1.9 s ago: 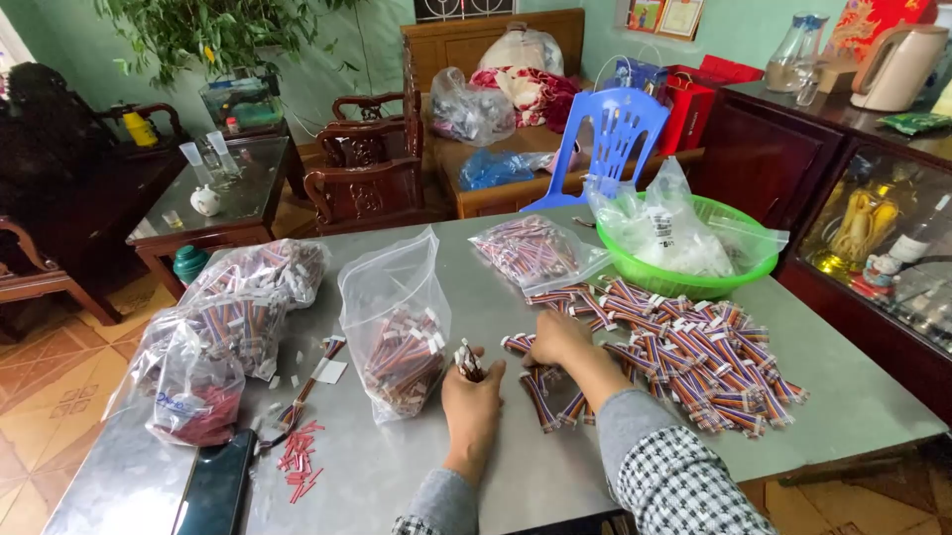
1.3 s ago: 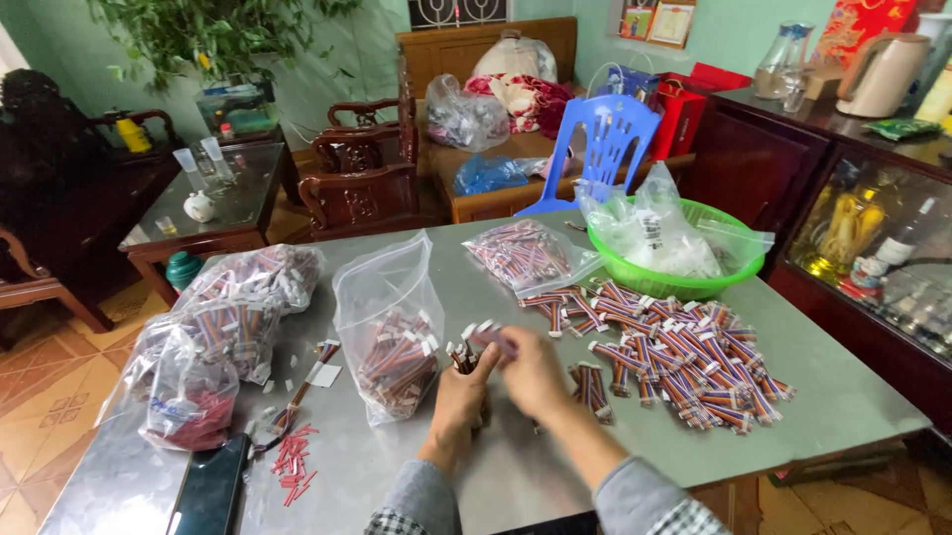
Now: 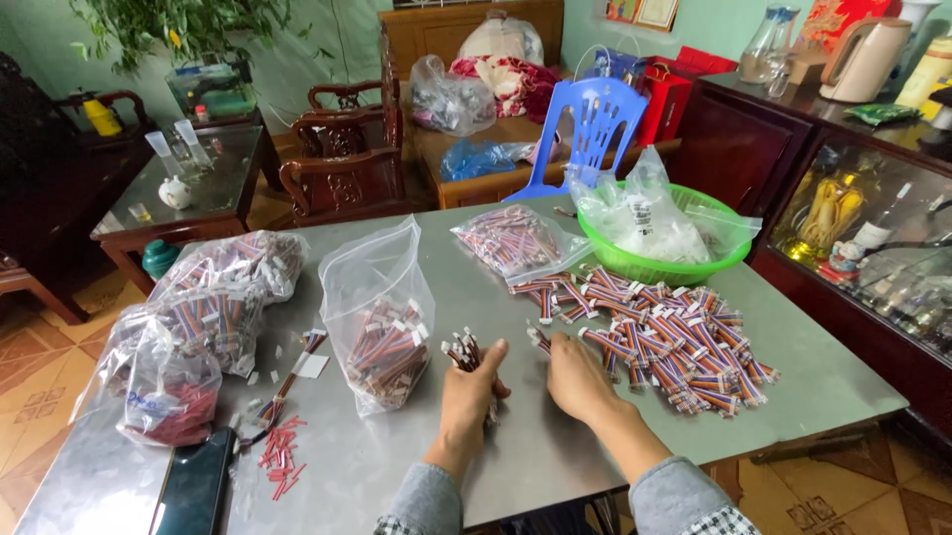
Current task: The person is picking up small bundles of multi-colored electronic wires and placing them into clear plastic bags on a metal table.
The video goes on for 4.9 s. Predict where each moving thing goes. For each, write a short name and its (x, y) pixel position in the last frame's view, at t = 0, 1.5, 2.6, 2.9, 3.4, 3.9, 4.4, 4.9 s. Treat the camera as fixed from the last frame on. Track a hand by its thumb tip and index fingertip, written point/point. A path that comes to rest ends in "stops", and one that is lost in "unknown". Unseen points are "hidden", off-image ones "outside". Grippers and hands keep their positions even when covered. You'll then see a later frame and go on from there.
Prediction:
left hand: (503, 344)/(505, 361) (491, 351)/(492, 352) (479, 347)/(492, 337) (482, 347)/(486, 355) (494, 343)/(486, 341) (495, 343)/(496, 337) (474, 339)/(482, 344) (488, 351)/(478, 337)
right hand: (567, 362)/(555, 360) (529, 295)/(547, 307) (570, 315)/(569, 308) (565, 290)/(560, 288) (523, 359)/(499, 347) (507, 340)/(497, 335) (530, 379)/(490, 332) (563, 343)/(563, 329)

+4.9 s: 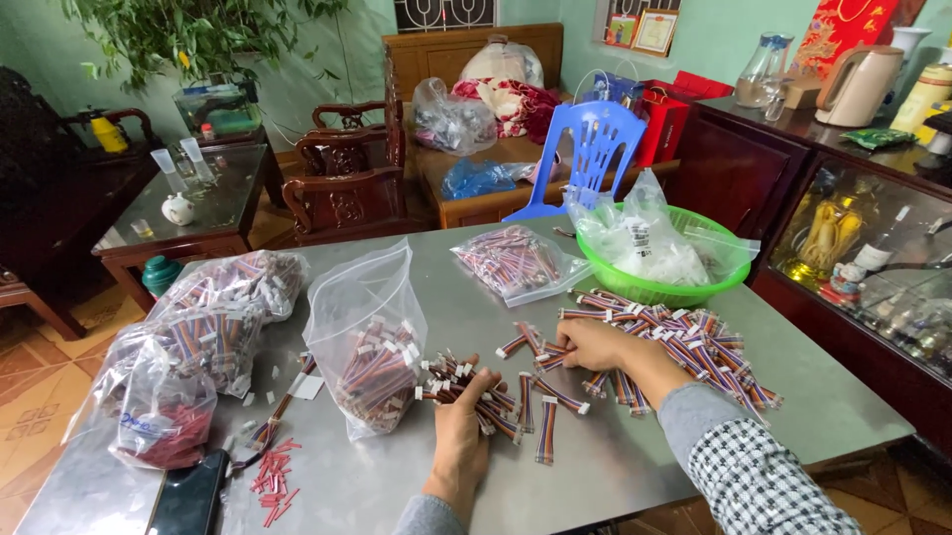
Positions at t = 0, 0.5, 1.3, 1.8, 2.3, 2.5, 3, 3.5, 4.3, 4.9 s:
large bundle of multicolored wires: (469, 392) (465, 394) (469, 391) (471, 392) (465, 392) (468, 393) (488, 391) (534, 380) (513, 390) (492, 394)
small bunch of multicolored wires: (552, 355) (537, 308) (523, 313) (510, 341) (511, 335) (543, 321) (559, 383) (582, 387) hidden hidden
left hand: (487, 372)/(477, 358) (486, 373)/(480, 359) (483, 368)/(482, 363) (488, 372)/(485, 362) (488, 374)/(485, 363) (487, 373)/(483, 363) (517, 380)/(514, 373) (550, 407)/(519, 405) (541, 374)/(536, 373) (499, 365)/(501, 373)
right hand: (563, 364)/(563, 350) (544, 318)/(555, 321) (512, 322)/(527, 339) (532, 349)/(519, 342) (530, 340)/(528, 336) (546, 331)/(555, 333) (570, 394)/(581, 394) (582, 394)/(573, 391) (540, 394)/(524, 377) (593, 379)/(561, 367)

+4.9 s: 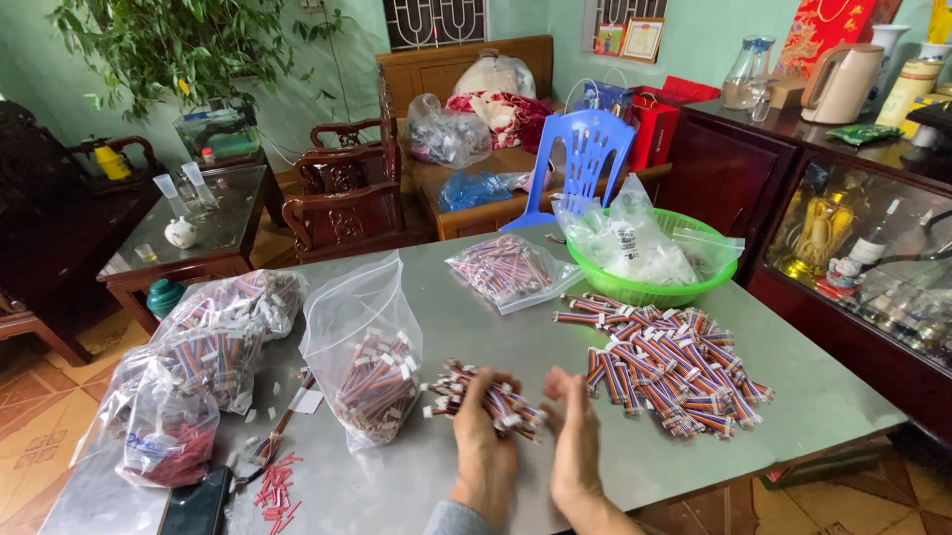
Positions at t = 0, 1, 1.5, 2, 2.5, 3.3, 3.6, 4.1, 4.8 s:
large bundle of multicolored wires: (485, 400) (484, 401) (483, 400) (482, 399) (481, 392) (470, 383) (463, 397) (471, 398) (472, 399)
left hand: (490, 371)/(493, 379) (514, 403)/(502, 403) (511, 408)/(503, 407) (510, 405)/(502, 402) (510, 400)/(504, 393) (501, 375)/(497, 382) (486, 374)/(481, 372) (495, 389)/(497, 384) (499, 393)/(496, 388)
right hand: (581, 381)/(551, 371) (547, 349)/(553, 337) (622, 394)/(661, 382) (596, 385)/(607, 364) (599, 339)/(617, 317) (497, 380)/(500, 393) (498, 398)/(483, 383) (516, 364)/(556, 352) (530, 387)/(558, 344)

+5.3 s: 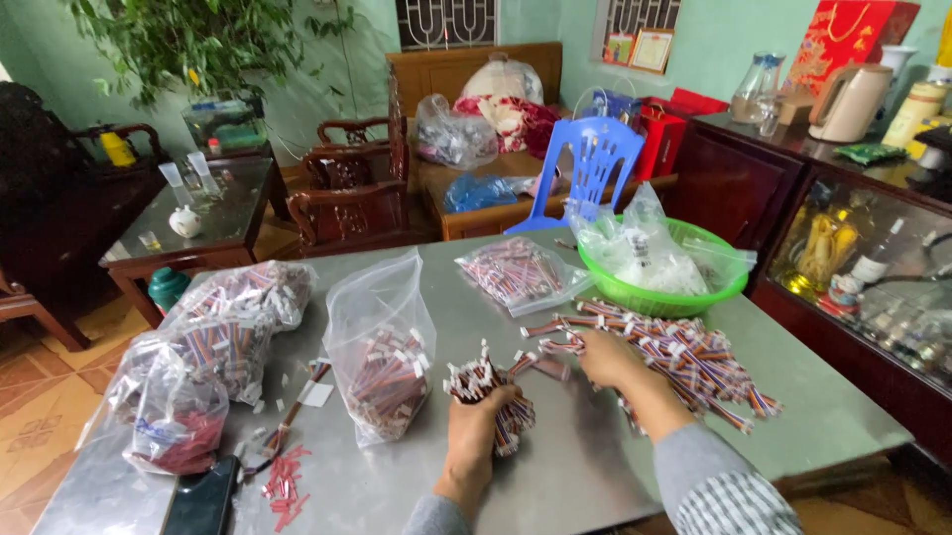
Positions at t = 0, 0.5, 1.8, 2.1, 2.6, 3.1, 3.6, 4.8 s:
small bunch of multicolored wires: (562, 349) (556, 369) hidden hidden hidden hidden hidden hidden
small bunch of multicolored wires: hidden hidden (531, 353) (528, 358) (545, 350) (550, 341) (534, 342) (562, 388)
left hand: (514, 392)/(509, 385) (528, 393)/(516, 380) (496, 378)/(500, 378) (497, 379)/(498, 374) (501, 380)/(502, 378) stops
right hand: (591, 355)/(583, 360) (544, 358)/(537, 364) (525, 338)/(581, 336) (510, 367)/(541, 352) (541, 353)/(553, 345) (547, 359)/(570, 350) (536, 357)/(549, 350) (572, 408)/(591, 398)

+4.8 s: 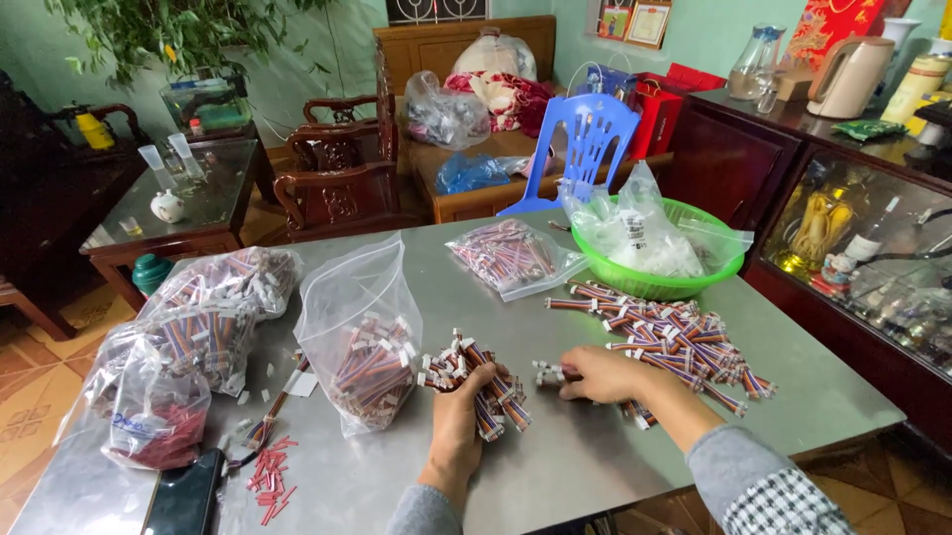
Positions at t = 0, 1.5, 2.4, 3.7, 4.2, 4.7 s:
large bundle of multicolored wires: (474, 383) (470, 390) (512, 401) (541, 401) (551, 418) (599, 363)
open clear zip bag of wires: (360, 337) (360, 337) (360, 337) (360, 337) (360, 337) (382, 347)
left hand: (493, 368)/(499, 370) (486, 374)/(487, 371) (534, 411)/(519, 389) (548, 467)/(497, 355) (596, 464)/(505, 393) (353, 279)/(356, 291)
right hand: (561, 395)/(581, 384) (508, 375)/(493, 376) (501, 414)/(477, 327) (506, 418)/(503, 380) (534, 465)/(519, 426) (574, 345)/(535, 326)

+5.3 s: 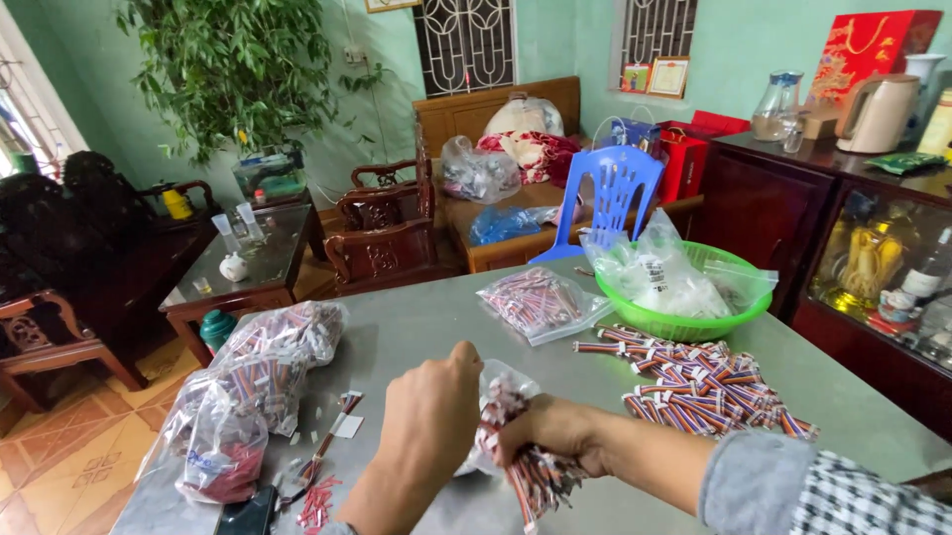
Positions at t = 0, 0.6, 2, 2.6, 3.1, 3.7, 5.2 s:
large bundle of multicolored wires: (527, 446) (542, 443) (534, 422) (546, 428) (535, 456) hidden hidden
open clear zip bag of wires: (491, 416) (474, 422) (523, 424) (555, 435) (540, 449) (503, 436) (500, 441)
left hand: (472, 369)/(461, 382) (482, 482)/(490, 400) (546, 479)/(581, 434) (516, 482)/(548, 454) (488, 484)/(524, 471) (416, 417)/(444, 412) (525, 518)/(451, 425)
right hand: (500, 461)/(500, 453) (514, 438)/(513, 446) (522, 411)/(529, 417) (507, 435)/(567, 423) (508, 435)/(532, 434) (568, 359)/(582, 366) (527, 424)/(529, 425)

